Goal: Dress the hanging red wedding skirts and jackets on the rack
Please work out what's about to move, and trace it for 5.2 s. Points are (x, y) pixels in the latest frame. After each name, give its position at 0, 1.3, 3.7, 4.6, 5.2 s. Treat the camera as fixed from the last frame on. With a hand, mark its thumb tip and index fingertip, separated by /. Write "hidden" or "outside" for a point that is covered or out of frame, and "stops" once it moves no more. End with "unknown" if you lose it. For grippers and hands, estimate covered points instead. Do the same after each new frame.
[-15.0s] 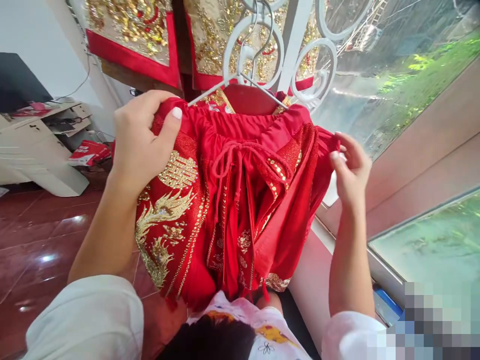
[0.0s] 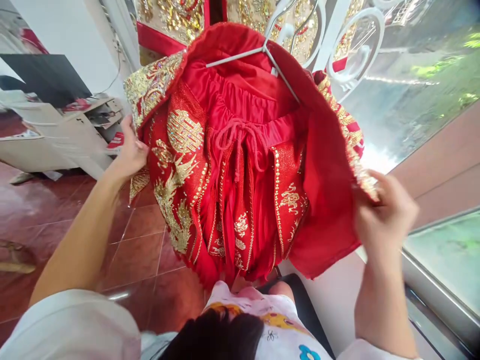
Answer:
red jacket with gold phoenix embroidery: (315, 170) (268, 170) (267, 166) (257, 160) (254, 159)
right hand: (351, 188)/(353, 169) (385, 135)/(375, 154) (341, 218)/(362, 214) (270, 244)/(266, 246) (274, 241)/(273, 238)

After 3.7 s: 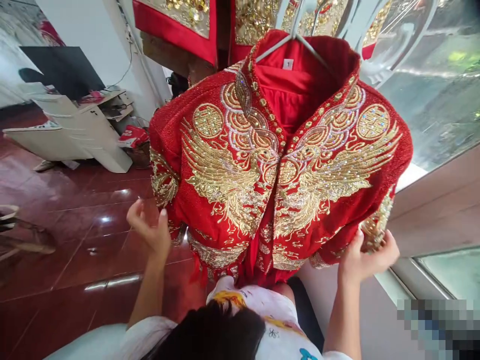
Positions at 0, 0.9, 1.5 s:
red jacket with gold phoenix embroidery: (274, 170) (263, 162) (260, 159)
left hand: (164, 211)/(143, 201) (244, 257)/(250, 259) (246, 253)/(246, 251)
right hand: (354, 232)/(380, 229) (272, 255)/(268, 255) (277, 249)/(276, 246)

